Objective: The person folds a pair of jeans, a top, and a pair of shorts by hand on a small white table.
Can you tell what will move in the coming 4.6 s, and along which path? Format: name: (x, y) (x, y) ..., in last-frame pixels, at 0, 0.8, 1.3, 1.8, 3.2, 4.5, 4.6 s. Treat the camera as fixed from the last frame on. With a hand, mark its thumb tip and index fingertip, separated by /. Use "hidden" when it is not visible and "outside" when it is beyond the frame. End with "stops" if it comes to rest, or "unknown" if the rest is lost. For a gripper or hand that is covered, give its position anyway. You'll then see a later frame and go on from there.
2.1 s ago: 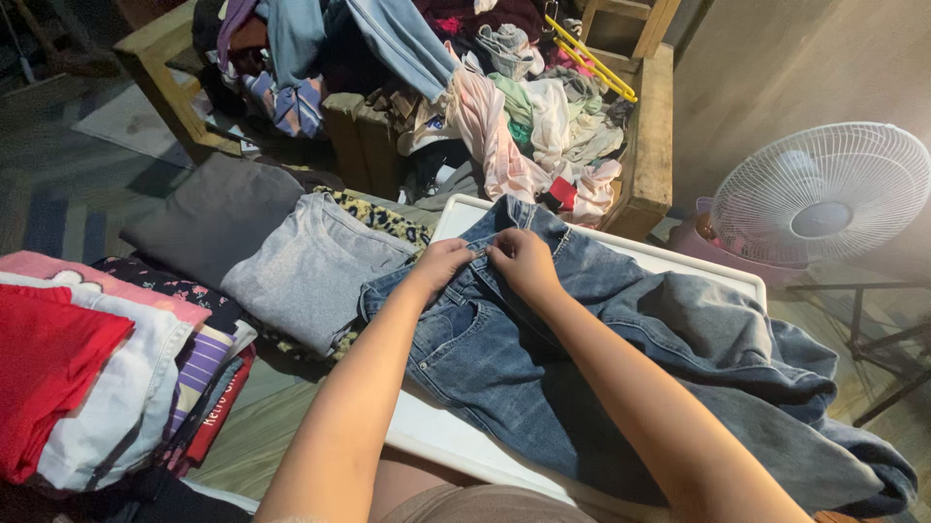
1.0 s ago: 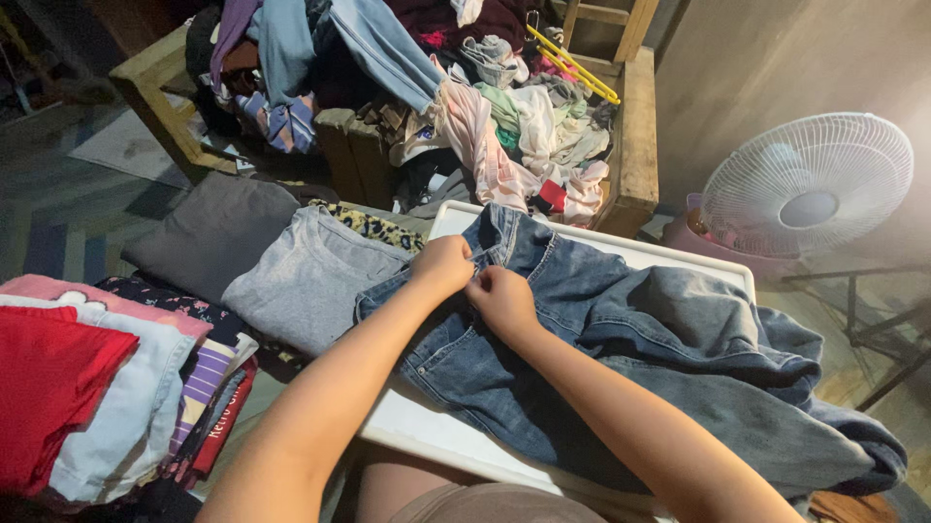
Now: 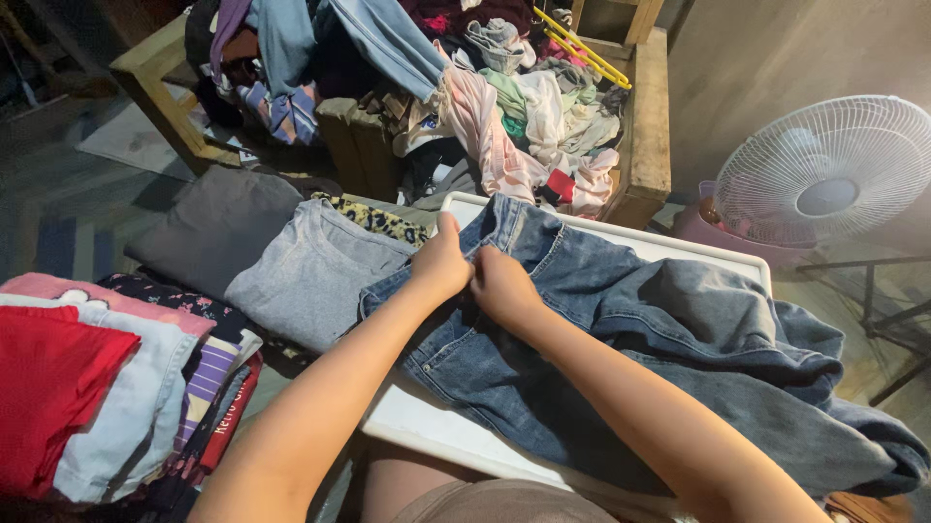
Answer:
blue denim jeans with frayed hems: (618, 349) (607, 355) (603, 366) (611, 366) (617, 363) (611, 150) (590, 234)
left hand: (466, 266)/(451, 230) (487, 261)/(480, 240) (502, 253)/(502, 240) (513, 239)/(503, 244) (509, 257)/(507, 236) outside (343, 72)/(372, 98)
right hand: (473, 272)/(479, 265) (500, 251)/(497, 241) (516, 250)/(511, 247) (518, 236)/(533, 226) (511, 272)/(521, 261) outside outside

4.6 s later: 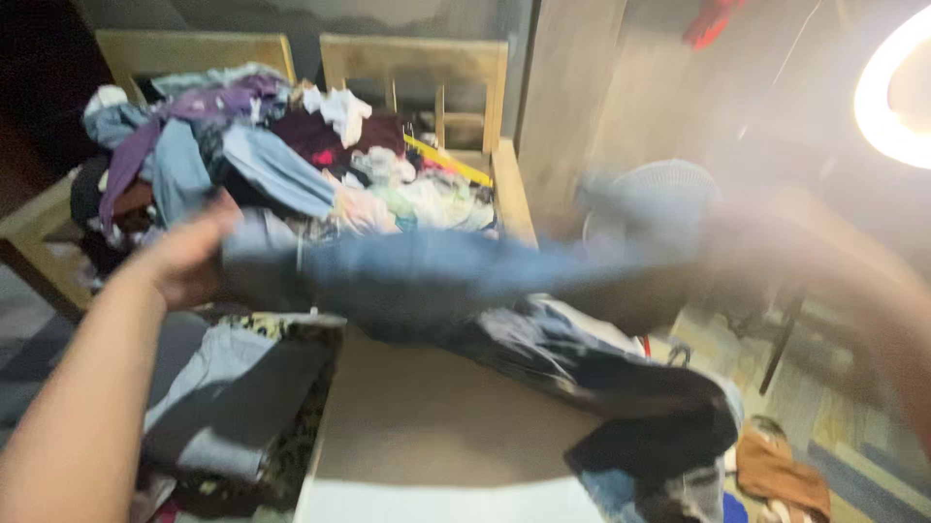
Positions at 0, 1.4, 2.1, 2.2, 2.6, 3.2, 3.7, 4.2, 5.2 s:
blue denim jeans with frayed hems: (465, 291) (454, 356) (490, 347) (467, 354) (435, 366) (446, 337) (445, 409) (455, 400) (465, 395)
left hand: (238, 212)/(267, 227) (260, 327)/(271, 338) (188, 321)/(198, 338) (198, 349)/(197, 360) (189, 363)/(202, 364) (180, 318)/(200, 308) (186, 457)/(176, 451) (452, 337)/(451, 317) (495, 344)/(488, 335)
right hand: (693, 279)/(692, 263) (591, 381)/(568, 356) (688, 274)/(687, 269) (680, 286)/(680, 286) (648, 322)/(656, 322) (754, 287)/(766, 301) (823, 423)/(840, 438) (656, 387)/(637, 376) (628, 310)/(619, 309)

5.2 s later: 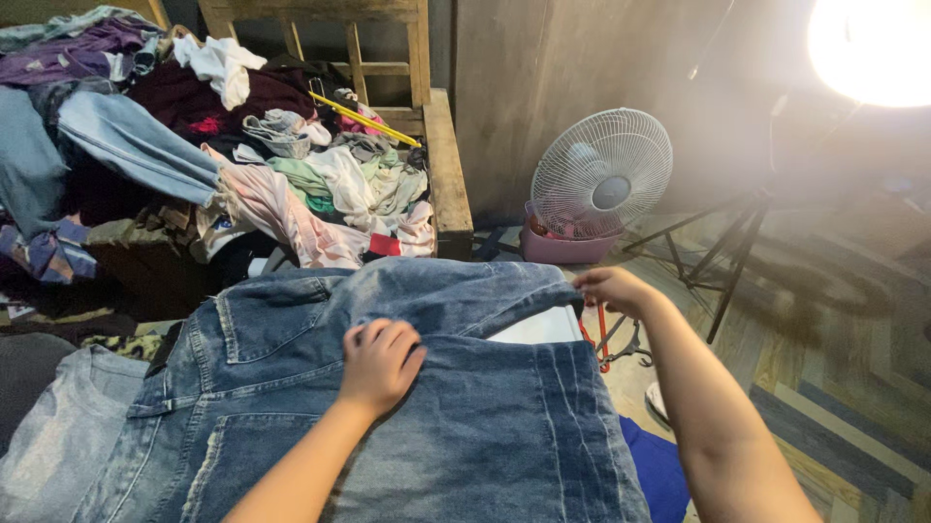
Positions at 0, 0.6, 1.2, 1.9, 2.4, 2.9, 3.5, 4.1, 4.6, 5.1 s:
blue denim jeans with frayed hems: (400, 407) (376, 382) (357, 401) (410, 386) (405, 376) (383, 375) (388, 388) (402, 388) (409, 382) (395, 388)
left hand: (424, 354)/(417, 343) (462, 316)/(463, 309) (423, 321)/(427, 308) (246, 303)/(206, 303) (202, 291)/(204, 315) (162, 304)/(182, 303) (167, 295)/(173, 298) (253, 329)/(251, 330) (252, 340)/(242, 338) (167, 292)/(154, 275)
right hand: (582, 287)/(572, 285) (582, 270)/(582, 262) (611, 248)/(623, 242) (568, 262)/(565, 255) (519, 268)/(482, 250) (522, 275)/(485, 263) (549, 313)/(545, 302) (497, 259)/(515, 252) (632, 247)/(627, 253) (577, 299)/(571, 283)

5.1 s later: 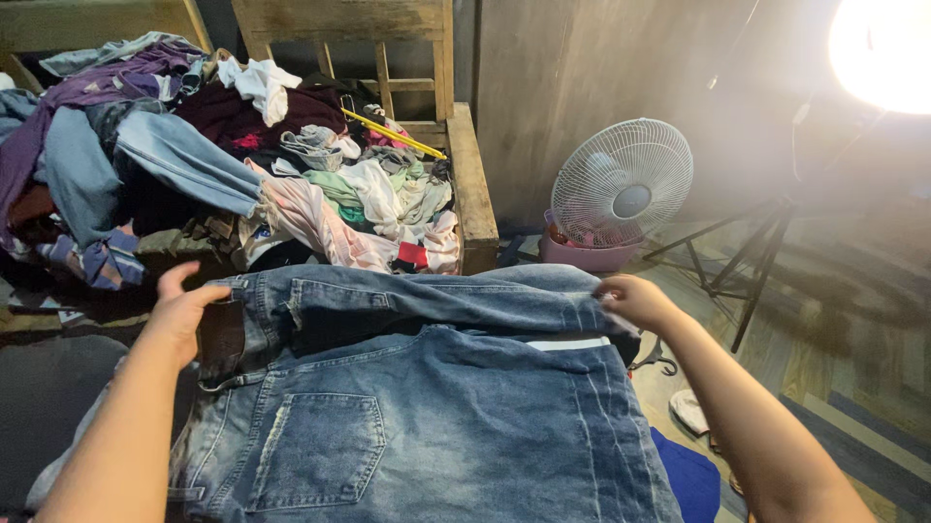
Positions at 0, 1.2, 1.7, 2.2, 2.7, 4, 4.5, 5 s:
blue denim jeans with frayed hems: (429, 385) (427, 312) (462, 403) (451, 446) (446, 421) (462, 430) (353, 378) (384, 390)
left hand: (226, 287)/(215, 272) (201, 218)/(188, 200) (235, 378)/(233, 351) (211, 438)/(208, 432) (232, 424)/(213, 420) (291, 393)/(278, 363) (90, 353)/(68, 320) (405, 333)/(385, 307)
right hand: (605, 306)/(598, 291) (653, 140)/(668, 133) (696, 355)/(692, 338) outside/(692, 522) (502, 343)/(511, 326) (621, 363)/(606, 345) (536, 248)/(540, 219) (589, 265)/(583, 267)

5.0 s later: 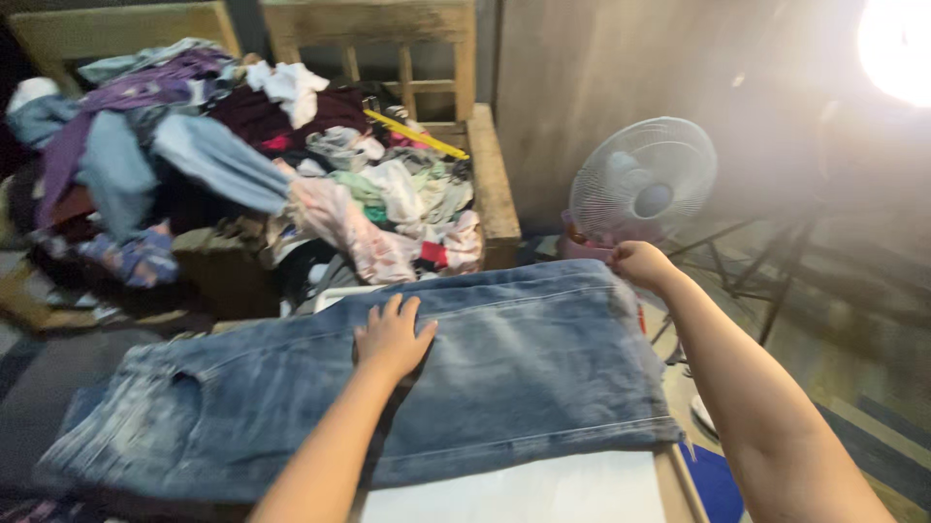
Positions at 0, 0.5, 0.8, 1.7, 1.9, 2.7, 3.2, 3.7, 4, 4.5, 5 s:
blue denim jeans with frayed hems: (407, 385) (421, 384) (418, 374) (415, 373) (410, 375) (396, 393) (399, 394) (406, 382) (396, 391) (425, 375) (325, 384)
left hand: (431, 328)/(410, 302) (435, 338)/(425, 304) (408, 305)/(402, 299) (389, 291)/(393, 276) (390, 303)/(388, 287) (424, 331)/(400, 300) (418, 336)/(395, 306) (418, 334)/(395, 305) (417, 333)/(394, 304) (420, 329)/(396, 301) (389, 293)/(418, 307)
right hand: (615, 263)/(609, 264) (625, 296)/(614, 286) (646, 270)/(643, 267) (643, 263)/(639, 257) (633, 274)/(637, 265) (578, 292)/(592, 260) (612, 305)/(595, 310) (651, 349)/(621, 371) (609, 305)/(582, 313) (701, 295)/(687, 296) (454, 324)/(435, 284)

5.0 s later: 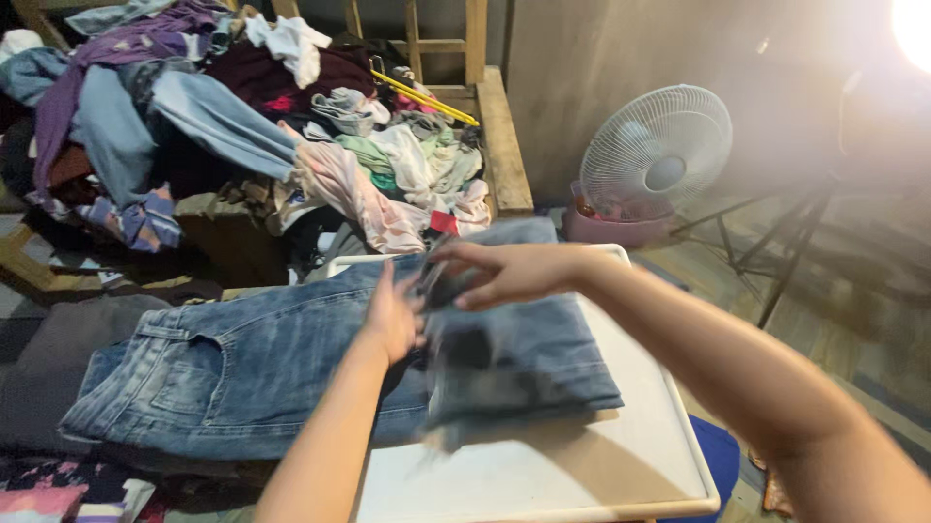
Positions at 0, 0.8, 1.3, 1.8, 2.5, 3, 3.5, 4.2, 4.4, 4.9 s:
blue denim jeans with frayed hems: (335, 356) (347, 357) (344, 350) (364, 341) (359, 345) (379, 370) (326, 365) (348, 361) (339, 361) (335, 371)
left hand: (397, 265)/(425, 280) (477, 281)/(462, 259) (470, 243)/(470, 231) (540, 234)/(539, 229) (543, 239)/(534, 239) (461, 287)/(433, 270) (459, 293)/(441, 275) (570, 378)/(562, 349) (600, 425)/(601, 363) (601, 426)/(605, 399)
right hand: (470, 299)/(448, 258) (569, 357)/(592, 354) (589, 365)/(600, 357) (586, 389)/(576, 382) (603, 422)/(590, 424) (553, 317)/(546, 315) (504, 274)/(503, 255) (511, 250)/(514, 239) (518, 246)/(522, 245) (520, 233)/(531, 242)

